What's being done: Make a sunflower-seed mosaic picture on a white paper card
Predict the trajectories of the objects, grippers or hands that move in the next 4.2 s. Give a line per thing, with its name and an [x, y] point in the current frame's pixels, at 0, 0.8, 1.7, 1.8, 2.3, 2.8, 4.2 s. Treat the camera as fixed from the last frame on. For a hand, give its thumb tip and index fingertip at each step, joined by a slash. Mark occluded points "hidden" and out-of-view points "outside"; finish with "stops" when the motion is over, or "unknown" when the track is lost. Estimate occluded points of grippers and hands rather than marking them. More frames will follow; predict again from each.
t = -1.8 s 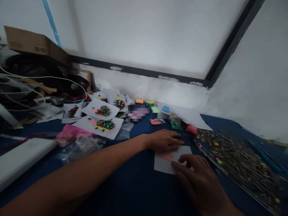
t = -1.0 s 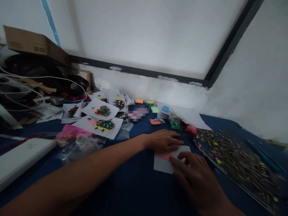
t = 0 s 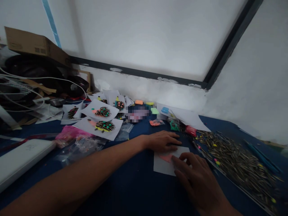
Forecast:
right hand: [177, 167]/[171, 158] [175, 167]/[169, 157] [182, 164]/[175, 160] [183, 164]/[175, 158] [178, 167]/[170, 157] [177, 167]/[172, 157] [169, 170]/[164, 159]

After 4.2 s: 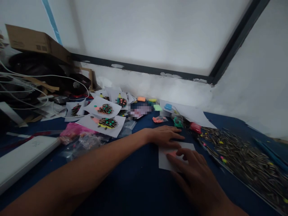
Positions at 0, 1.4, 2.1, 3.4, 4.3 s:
right hand: [173, 168]/[168, 156] [168, 164]/[163, 155] [171, 165]/[166, 157] [182, 164]/[174, 159] [182, 165]/[174, 160]

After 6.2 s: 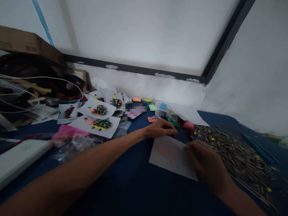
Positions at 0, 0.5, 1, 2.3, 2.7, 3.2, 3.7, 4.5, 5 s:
white paper card with a pink clay patch and pencil outline: [174, 157] [177, 150] [180, 156] [176, 150] stops
left hand: [177, 133]/[178, 136] [170, 114]/[172, 129] [170, 112]/[172, 132] [164, 133]/[164, 132] [169, 134]/[178, 137] [170, 139]/[180, 139] [171, 143]/[181, 142] [171, 157]/[182, 144] [169, 140]/[182, 138]
right hand: [187, 148]/[185, 152] [193, 144]/[191, 149] [193, 144]/[190, 149] [191, 146]/[185, 143] [181, 155]/[175, 153] [180, 156]/[173, 148] [180, 156]/[174, 149] [179, 155]/[174, 149] [178, 155]/[171, 149]

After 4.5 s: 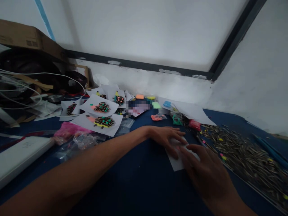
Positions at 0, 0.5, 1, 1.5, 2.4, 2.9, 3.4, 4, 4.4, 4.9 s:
left hand: [177, 158]/[188, 144] [175, 140]/[188, 139] [177, 140]/[185, 139] stops

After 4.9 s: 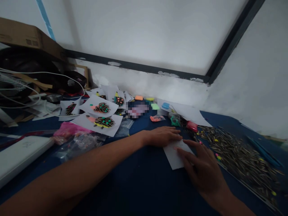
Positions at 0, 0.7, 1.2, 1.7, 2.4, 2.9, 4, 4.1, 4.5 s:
white paper card with a pink clay patch and pencil outline: [179, 152] [179, 152] [179, 152] [179, 152] [179, 152] [179, 152] [164, 154] [161, 152] [161, 152]
left hand: [173, 140]/[182, 140] [172, 140]/[182, 139] [173, 140]/[182, 139] [172, 140]/[182, 139] [173, 140]/[183, 139] [173, 140]/[182, 140] [180, 143]/[193, 146] [180, 141]/[191, 143] [166, 139]/[166, 136]
right hand: [184, 156]/[177, 149] [185, 157]/[177, 149] [190, 162]/[177, 154] [191, 160]/[180, 154] [193, 162]/[181, 158] [195, 161]/[183, 154] [195, 167]/[180, 163] [194, 166]/[178, 162] [185, 162]/[175, 157]

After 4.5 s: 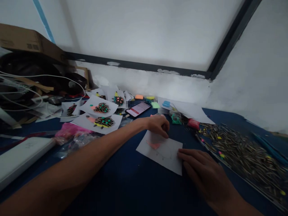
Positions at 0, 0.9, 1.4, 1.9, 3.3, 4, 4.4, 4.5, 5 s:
white paper card with a pink clay patch and pencil outline: [161, 151] [174, 157] stops
left hand: [167, 137]/[167, 134] [174, 142]/[174, 140] [179, 140]/[186, 136] stops
right hand: [186, 161]/[176, 156] [183, 166]/[172, 163] [178, 167]/[169, 161] [166, 161]/[160, 158] [175, 162]/[165, 154] [181, 164]/[172, 158] [176, 167]/[169, 160] [176, 167]/[168, 158] [178, 165]/[170, 155]

